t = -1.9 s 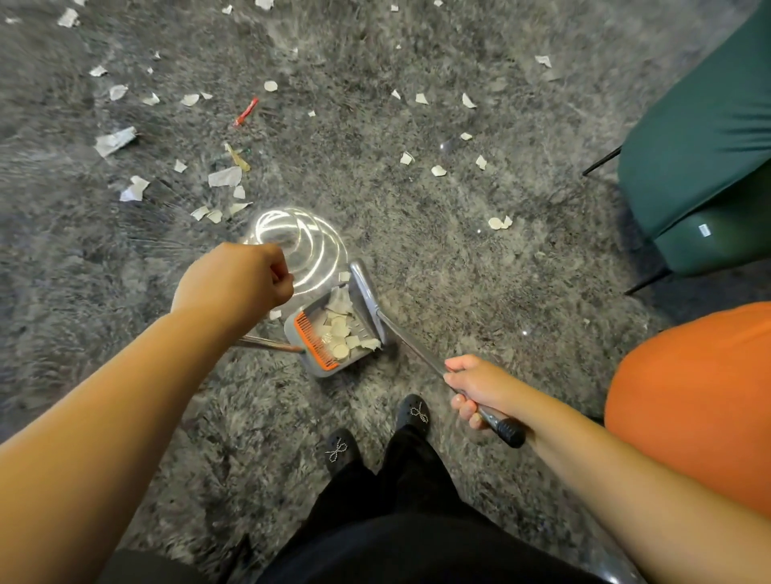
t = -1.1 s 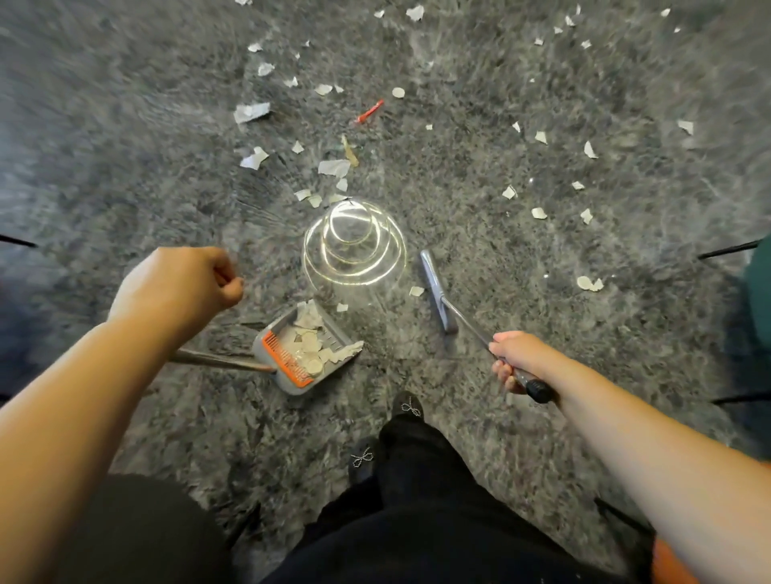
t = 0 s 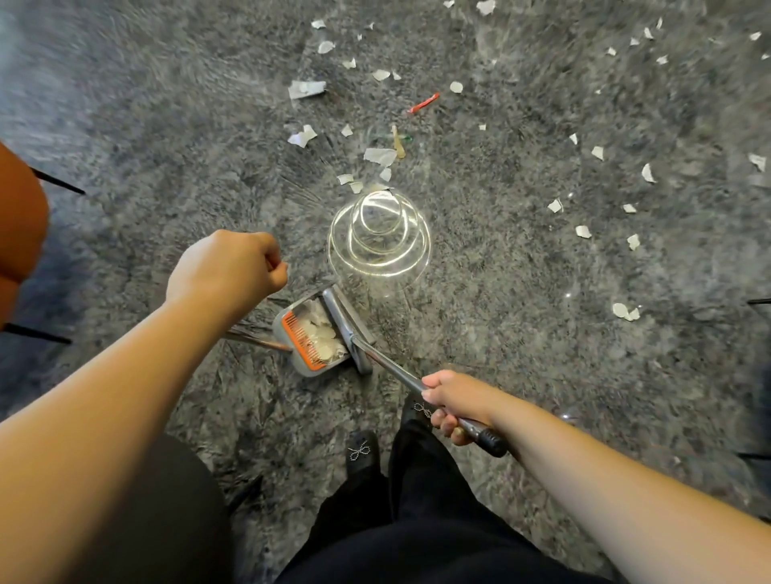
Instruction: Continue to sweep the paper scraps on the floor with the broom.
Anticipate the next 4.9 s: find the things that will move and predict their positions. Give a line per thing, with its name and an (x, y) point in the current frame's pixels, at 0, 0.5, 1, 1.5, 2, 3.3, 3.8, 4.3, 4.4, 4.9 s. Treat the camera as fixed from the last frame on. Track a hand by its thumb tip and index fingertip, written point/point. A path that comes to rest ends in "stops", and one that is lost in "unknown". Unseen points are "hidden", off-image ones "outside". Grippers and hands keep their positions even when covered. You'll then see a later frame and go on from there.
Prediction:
gray broom with metal handle: (388, 364) (391, 351) (402, 276) (430, 152) (436, 75) (393, 54) (341, 76) (344, 53) (340, 39) outside
gray long-handled dustpan with orange comb: (316, 334) (297, 351) (293, 268) (314, 139) (316, 54) (306, 10) (290, 25) (269, 35) (263, 29) outside
thin yellow wrapper: (398, 142) (398, 142) (398, 142) (398, 142) (398, 142) hidden hidden (270, 17) (260, 9) outside
left hand: (282, 263)/(271, 267) (251, 281)/(239, 286) (209, 214)/(201, 223) (248, 86)/(238, 90) outside outside outside outside outside outside
right hand: (427, 395)/(415, 382) (438, 390)/(430, 371) (439, 310)/(438, 296) (462, 174)/(459, 172) (461, 90)/(461, 94) (421, 66)/(414, 69) (369, 89)/(364, 95) (374, 62)/(374, 68) (373, 49)/(373, 55) outside/(359, 3)

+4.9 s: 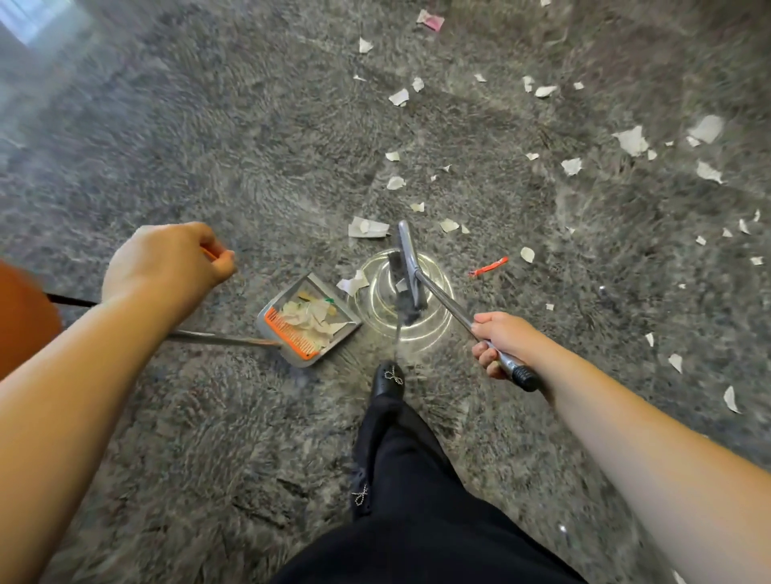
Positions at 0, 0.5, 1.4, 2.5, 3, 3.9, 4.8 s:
gray broom with metal handle: (442, 297) (423, 210) (347, 258) (391, 279) (398, 298) (368, 279) (568, 234)
gray long-handled dustpan with orange comb: (306, 320) (299, 230) (259, 219) (278, 232) (295, 233) (303, 216) (461, 155)
large rectangular white wrapper: (369, 228) (369, 228) (328, 275) (369, 276) (389, 278) (367, 256) (436, 219)
thin yellow wrapper: (307, 297) (300, 208) hidden hidden hidden hidden hidden
left hand: (234, 253)/(220, 260) (254, 156)/(239, 160) (243, 113)/(239, 120) (270, 158)/(259, 158) (285, 161)/(272, 159) (262, 134)/(251, 138) (451, 75)/(443, 76)
right hand: (472, 328)/(468, 315) (444, 230)/(441, 238) (371, 299)/(373, 292) (408, 321)/(412, 312) (397, 334)/(407, 327) (384, 319)/(390, 312) (587, 262)/(585, 260)

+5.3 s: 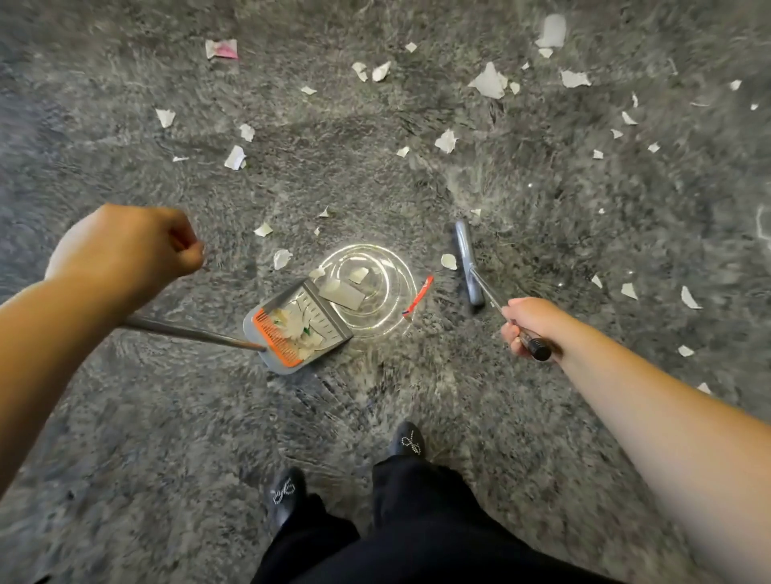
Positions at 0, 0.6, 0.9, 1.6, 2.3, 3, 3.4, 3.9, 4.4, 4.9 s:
gray broom with metal handle: (484, 289) (349, 300) (278, 305) (235, 323) (276, 322) (216, 338) (215, 330) (232, 286) (264, 199) (251, 168)
gray long-handled dustpan with orange comb: (296, 328) (196, 296) (168, 287) (132, 297) (126, 312) (122, 322) (103, 317) (58, 279) (61, 219) (73, 176)
thin red wrapper: (419, 295) (387, 323) (340, 333) (312, 342) (310, 330) (293, 340) (277, 328) (260, 294) (234, 286) (241, 278)
large rectangular white wrapper: (341, 293) (341, 293) (301, 300) (271, 311) (275, 305) (264, 298) (258, 294) (238, 269) (215, 255) (222, 242)
small round paper scrap: (448, 261) (355, 274) hidden hidden hidden hidden hidden hidden hidden hidden
left hand: (206, 251)/(191, 252) (129, 195)/(119, 194) (115, 172)/(109, 174) (100, 200)/(89, 204) (82, 228)/(75, 231) (94, 227)/(88, 230) (42, 224)/(36, 228) outside outside (0, 113)/outside
right hand: (504, 315)/(497, 309) (363, 331)/(363, 323) (291, 343)/(301, 327) (258, 365)/(272, 350) (293, 370)/(309, 354) (241, 386)/(254, 369) (235, 375)/(253, 357) (251, 322)/(270, 307) (286, 222)/(297, 215) (272, 185)/(280, 180)

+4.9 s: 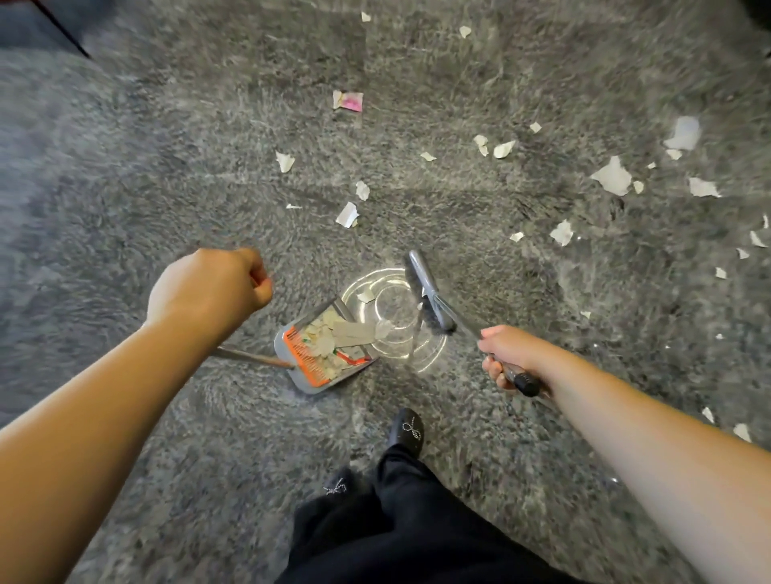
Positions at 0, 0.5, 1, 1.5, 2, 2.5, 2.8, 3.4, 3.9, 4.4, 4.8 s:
gray broom with metal handle: (452, 314) (371, 367) (397, 385) (525, 459) outside outside outside outside outside outside outside
gray long-handled dustpan with orange comb: (323, 348) (293, 356) (302, 360) (441, 396) (695, 511) outside outside outside outside outside outside
thin red wrapper: (351, 358) (322, 363) (332, 377) (466, 422) (715, 545) outside outside outside outside outside outside
left hand: (270, 278)/(257, 283) (258, 277)/(250, 282) (243, 299)/(235, 302) (373, 306)/(359, 306) (645, 394)/(626, 386) outside outside outside outside outside outside
right hand: (482, 348)/(477, 330) (409, 401)/(405, 384) (428, 443)/(430, 418) (533, 548)/(537, 514) outside outside outside outside outside outside outside

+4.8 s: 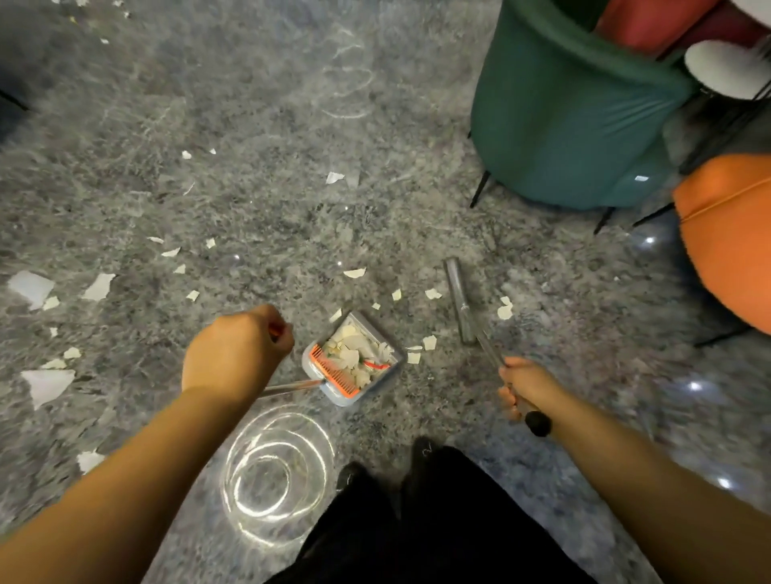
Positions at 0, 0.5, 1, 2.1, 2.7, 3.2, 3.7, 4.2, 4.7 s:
gray broom with metal handle: (479, 335) (568, 313) (518, 285) (429, 317) (454, 392) (382, 371) (388, 293) (361, 256) (349, 327)
gray long-handled dustpan with orange comb: (351, 359) (428, 306) (415, 286) (354, 379) (339, 422) (283, 436) (290, 404) (280, 365) (277, 383)
thin red wrapper: (376, 366) (454, 311) (438, 286) (378, 373) (365, 418) (310, 431) (316, 397) (305, 356) (303, 374)
two-lobed white paper scrap: (505, 309) (505, 309) (478, 314) (356, 331) (356, 331) (356, 331) (356, 331) (356, 331) (346, 348)
curved white paper scrap: (354, 273) (354, 273) (354, 273) (354, 271) (352, 276) (352, 276) (352, 276) (338, 267) hidden
left hand: (289, 327)/(279, 331) (357, 281)/(346, 285) (341, 289)/(331, 295) (268, 417)/(263, 428) (244, 448)/(236, 460) (202, 468)/(193, 481) (213, 430)/(205, 440) (213, 388)/(204, 395) (206, 386)/(201, 395)
right hand: (503, 371)/(501, 362) (581, 335)/(577, 335) (532, 309)/(523, 311) (470, 353)/(464, 339) (470, 424)/(462, 415) (400, 399)/(396, 391) (412, 314)/(404, 302) (392, 266)/(385, 264) (391, 340)/(381, 336)

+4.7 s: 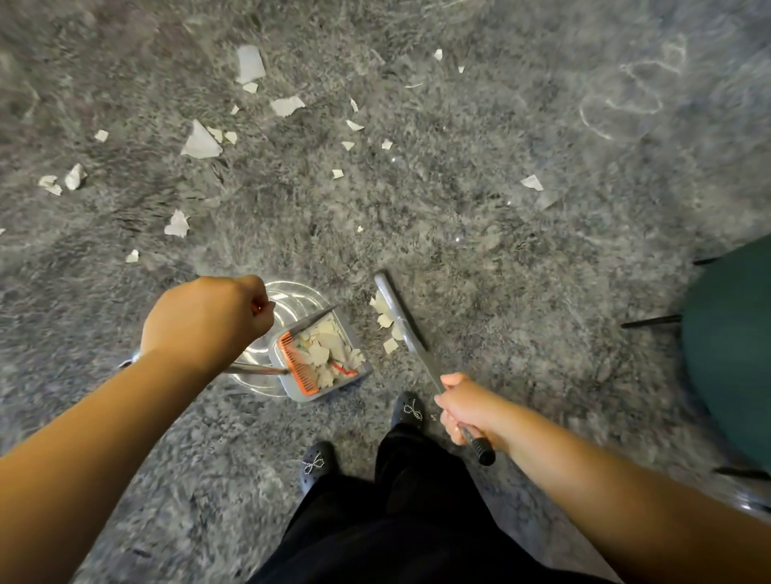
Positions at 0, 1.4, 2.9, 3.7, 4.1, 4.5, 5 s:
gray broom with metal handle: (418, 349) (453, 349) (697, 100) (654, 87) (639, 68) (577, 48) (496, 49)
gray long-handled dustpan with orange comb: (319, 355) (362, 330) (651, 37) (671, 15) (637, 14) (553, 29) (427, 75)
thin red wrapper: (345, 370) (392, 352) (665, 58) (685, 32) (658, 29) (577, 36) (452, 79)
folded white paper scrap: (531, 182) (531, 182) (531, 182) (480, 181) hidden hidden hidden
left hand: (269, 302)/(258, 305) (275, 269)/(264, 269) outside outside outside outside/(491, 1) (354, 38)/(349, 52)
right hand: (440, 400)/(435, 384) (473, 401)/(476, 378) (709, 131)/(703, 125) (691, 101)/(671, 104) (676, 80)/(658, 81) (620, 62)/(605, 59) (532, 59)/(517, 62)

